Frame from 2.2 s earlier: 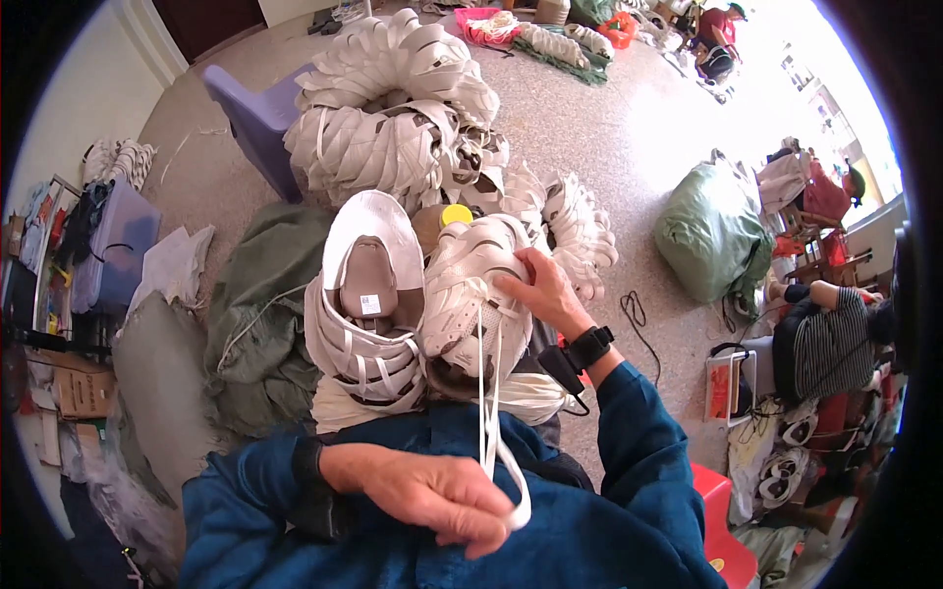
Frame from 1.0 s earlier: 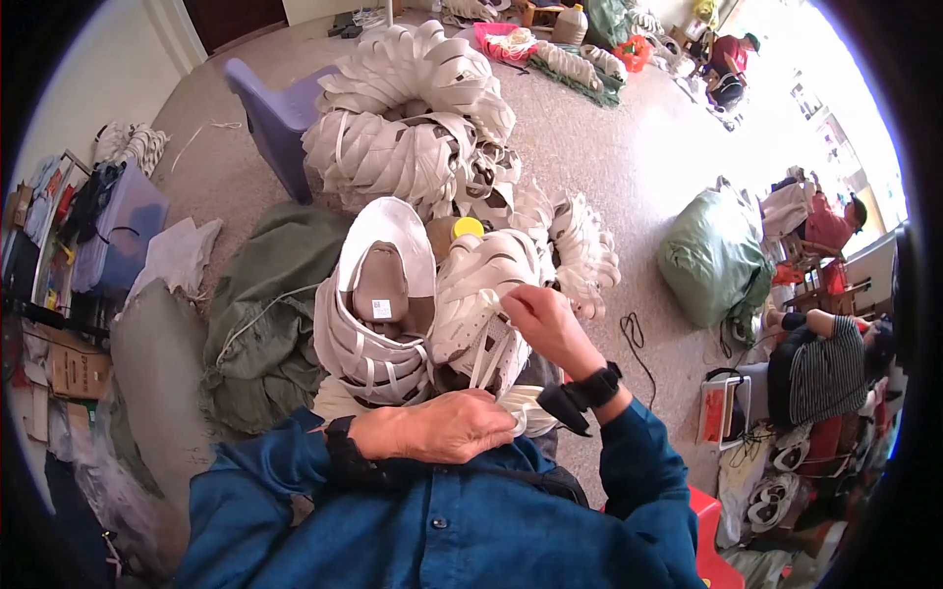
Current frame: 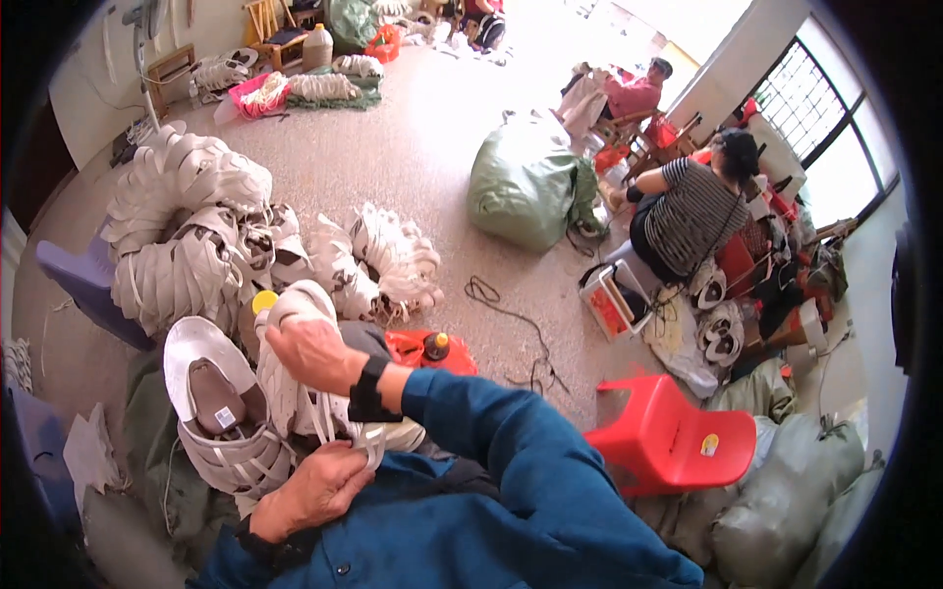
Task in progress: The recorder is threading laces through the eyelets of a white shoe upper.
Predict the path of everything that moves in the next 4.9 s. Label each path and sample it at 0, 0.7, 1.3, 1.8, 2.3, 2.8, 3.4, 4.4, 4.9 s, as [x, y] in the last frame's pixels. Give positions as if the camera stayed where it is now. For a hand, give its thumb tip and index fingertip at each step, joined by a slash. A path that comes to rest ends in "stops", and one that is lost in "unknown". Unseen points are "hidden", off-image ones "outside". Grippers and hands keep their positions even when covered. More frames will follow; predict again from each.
white flat shoelace: [327, 418] [317, 408] [320, 407] [332, 417] [342, 459] [326, 448] [324, 444] [324, 476] [313, 474]
white shoe upper: [312, 383] [308, 375] [309, 374] [311, 379] [311, 391] [294, 397] [302, 396] [311, 394] [307, 390]
left hand: [374, 477]/[362, 477] [358, 470]/[346, 468] [363, 476]/[349, 473] [365, 477]/[361, 485] [341, 528]/[381, 516] [344, 516]/[373, 502] [341, 505]/[365, 503] [365, 580]/[399, 572] [350, 585]/[355, 586]
right hand: [285, 349]/[285, 342] [304, 327]/[310, 310] [306, 329]/[316, 319] [316, 322]/[320, 318] [316, 326]/[323, 322] [314, 356]/[310, 350] [315, 360]/[318, 355] [300, 335]/[317, 316] [321, 333]/[332, 312]

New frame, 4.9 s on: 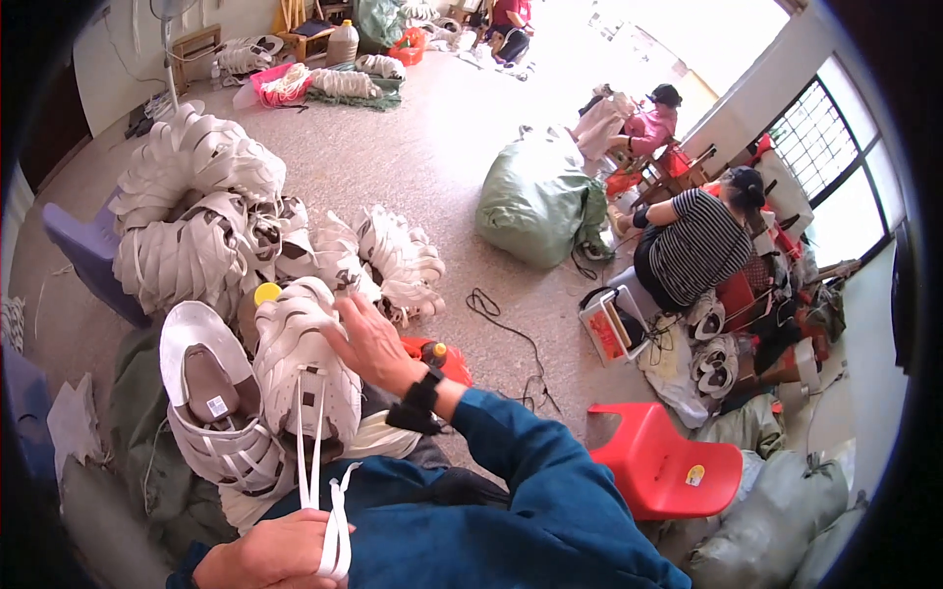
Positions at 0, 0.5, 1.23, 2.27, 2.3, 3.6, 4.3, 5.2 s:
white flat shoelace: [312, 471] [313, 474] [318, 481] [305, 461] [306, 461] [342, 445] [306, 389] [302, 380]
left hand: [342, 585]/[344, 585] [347, 582]/[347, 586] outside/[374, 581] [315, 563]/[316, 555] [314, 565]/[318, 558] [332, 395]/[317, 394] [274, 387]/[287, 378] [151, 384]/[161, 409]
right hand: [326, 329]/[339, 310] [327, 408]/[335, 377] [353, 451]/[349, 455] [347, 402]/[339, 399] [347, 402]/[339, 400] [338, 421]/[338, 424] [400, 407]/[393, 419] [559, 362]/[555, 377]

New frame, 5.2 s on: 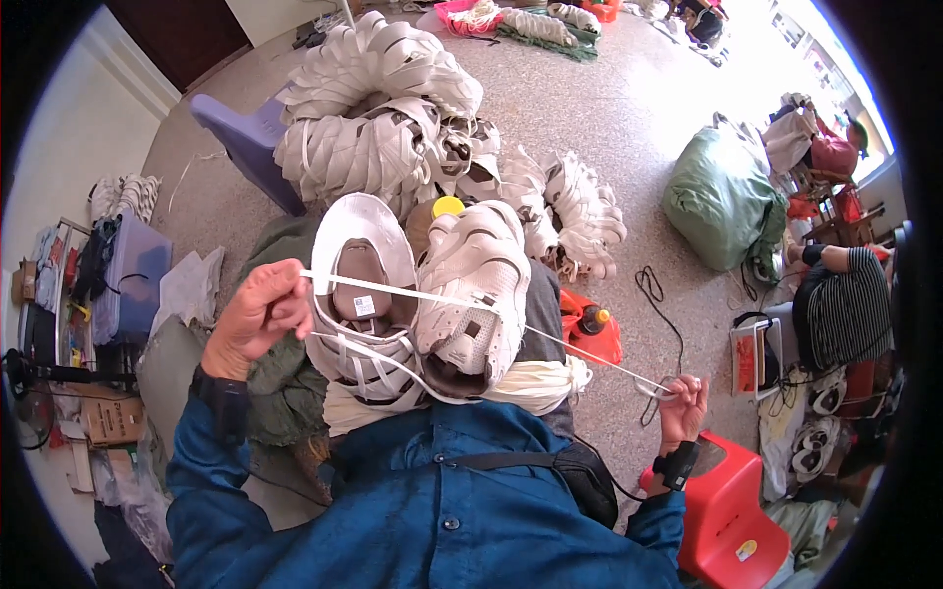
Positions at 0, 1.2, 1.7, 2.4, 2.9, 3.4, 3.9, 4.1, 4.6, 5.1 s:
white flat shoelace: [469, 305] [462, 307] [464, 309] [465, 307] [467, 308] [467, 314] [460, 322] [488, 316] [494, 322] [486, 316]
left hand: [295, 267]/[298, 294] [502, 351]/[493, 320] [498, 368]/[496, 327] [502, 369]/[497, 321] [488, 348]/[502, 322] [439, 331]/[447, 341] [435, 333]/[437, 315] [477, 314]/[477, 299] stops
right hand: [710, 375]/[701, 389] [523, 336]/[514, 335] [522, 331]/[521, 331] [515, 327]/[524, 328] [514, 328]/[528, 338] [513, 326]/[523, 312] [503, 325]/[512, 320] [501, 337]/[507, 340] [508, 334]/[511, 329] [498, 324]/[494, 337]

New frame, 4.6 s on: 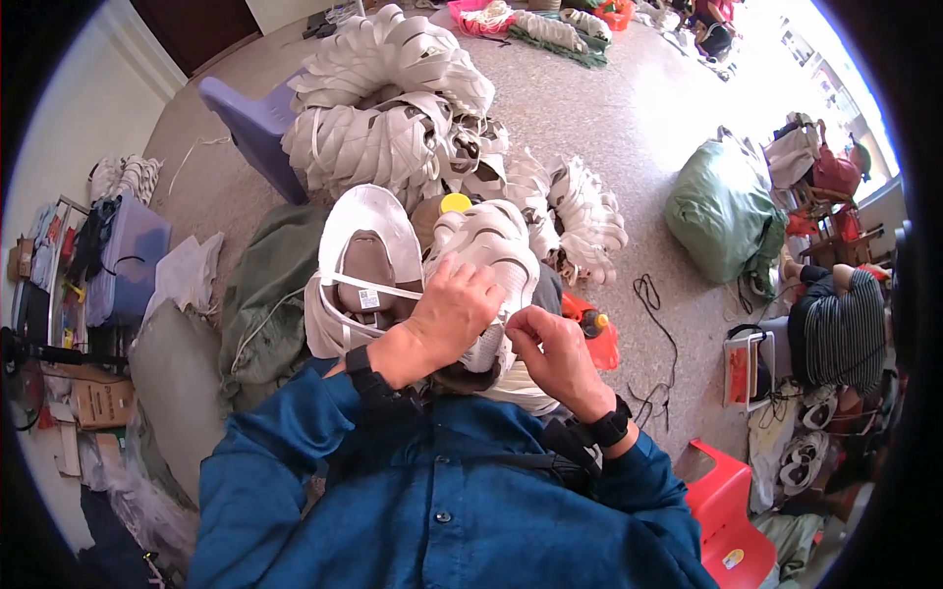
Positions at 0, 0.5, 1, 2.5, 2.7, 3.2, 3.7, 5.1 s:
white flat shoelace: [500, 320] [492, 313] [489, 316] [426, 349] [433, 355] [477, 333] [494, 311] [480, 307]
left hand: [484, 306]/[489, 297] [483, 312]/[486, 301] [468, 313]/[472, 293] [260, 390]/[253, 393] [285, 408]/[277, 408] [480, 309]/[484, 296] [478, 324]/[474, 308] [439, 324]/[461, 296]
right hand: [513, 332]/[517, 327] [503, 322]/[498, 334] [510, 335]/[515, 335] [505, 339]/[513, 323] [500, 343]/[518, 317] [505, 331]/[512, 315] [507, 328]/[508, 320] [491, 321]/[505, 294]

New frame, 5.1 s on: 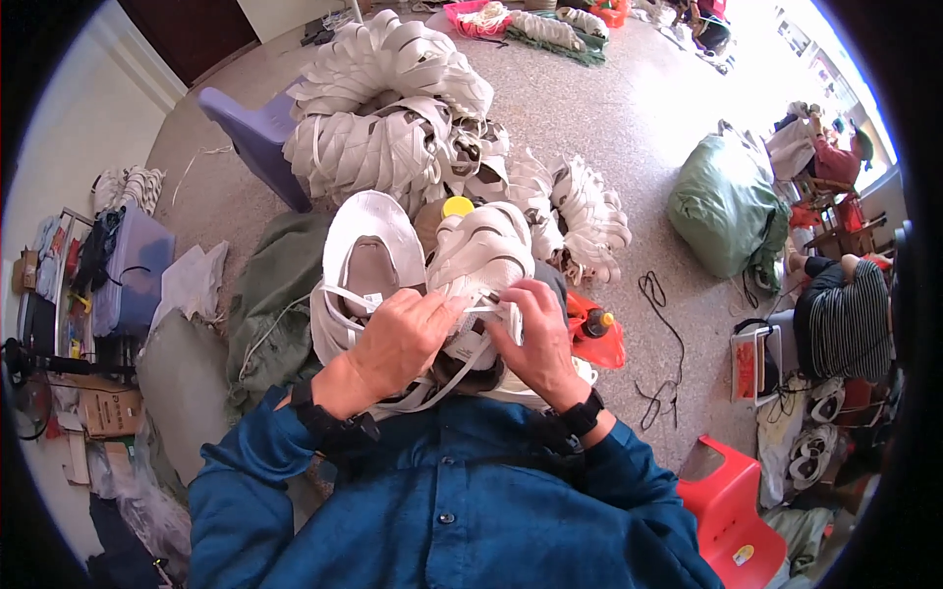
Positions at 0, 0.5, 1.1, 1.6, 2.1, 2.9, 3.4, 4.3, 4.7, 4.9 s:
white flat shoelace: [483, 311] [511, 308] [519, 306] [505, 307] [495, 304] [506, 315] [519, 330] [494, 309] [514, 331] [506, 332]
left hand: [443, 328]/[464, 300] [455, 317]/[465, 298] [450, 293]/[451, 284] [474, 285]/[472, 285] [477, 311]/[473, 296] [462, 313]/[469, 286] [491, 295]/[502, 268] [472, 294]/[476, 287] [476, 309]/[472, 293] [477, 306]/[476, 290]
right hand: [495, 324]/[508, 297] [619, 296]/[607, 296] [643, 324]/[636, 318] [601, 324]/[597, 317] [513, 329]/[505, 314] [580, 360]/[590, 366] [592, 346]/[593, 339] [507, 328]/[523, 337] [570, 375]/[585, 382] [565, 384]/[569, 391]

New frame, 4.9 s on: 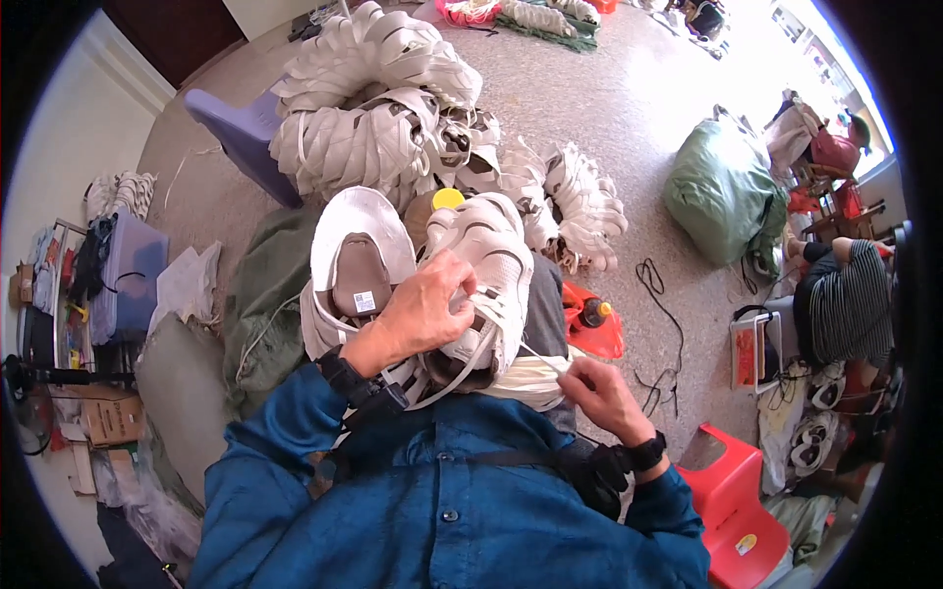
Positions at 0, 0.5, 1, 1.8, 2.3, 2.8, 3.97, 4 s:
white flat shoelace: [501, 327] [487, 337] [505, 312] [511, 315] [522, 321] [529, 319] [497, 312] [497, 313]
left hand: [470, 302]/[469, 285] [475, 331]/[475, 320] [469, 363]/[472, 344] [459, 301]/[469, 275] [424, 354]/[429, 320] [507, 355]/[499, 332] [461, 311]/[460, 295] [458, 308]/[457, 293]
right hand: [563, 379]/[567, 386] [504, 370]/[505, 363] [552, 331]/[543, 347] [579, 333]/[563, 349] [706, 357]/[695, 382] [754, 384]/[747, 386] [530, 334]/[529, 329] [530, 334]/[529, 330]

